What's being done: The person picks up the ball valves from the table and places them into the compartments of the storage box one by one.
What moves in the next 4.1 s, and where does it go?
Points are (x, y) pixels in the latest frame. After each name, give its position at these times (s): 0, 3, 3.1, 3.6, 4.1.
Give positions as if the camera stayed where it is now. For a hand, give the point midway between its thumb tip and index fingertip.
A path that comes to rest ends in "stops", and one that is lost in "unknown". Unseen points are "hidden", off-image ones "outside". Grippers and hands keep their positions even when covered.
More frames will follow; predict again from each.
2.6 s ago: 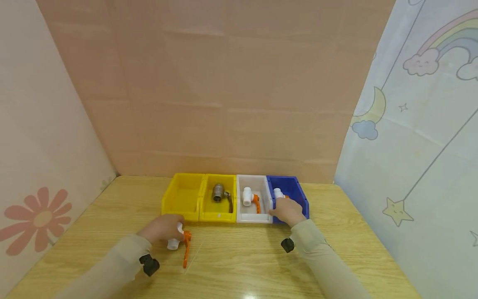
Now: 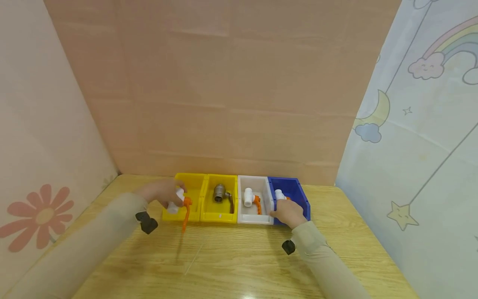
white plastic ball valve with orange handle: (178, 202) (193, 195) stops
left hand: (185, 202) (195, 193) stops

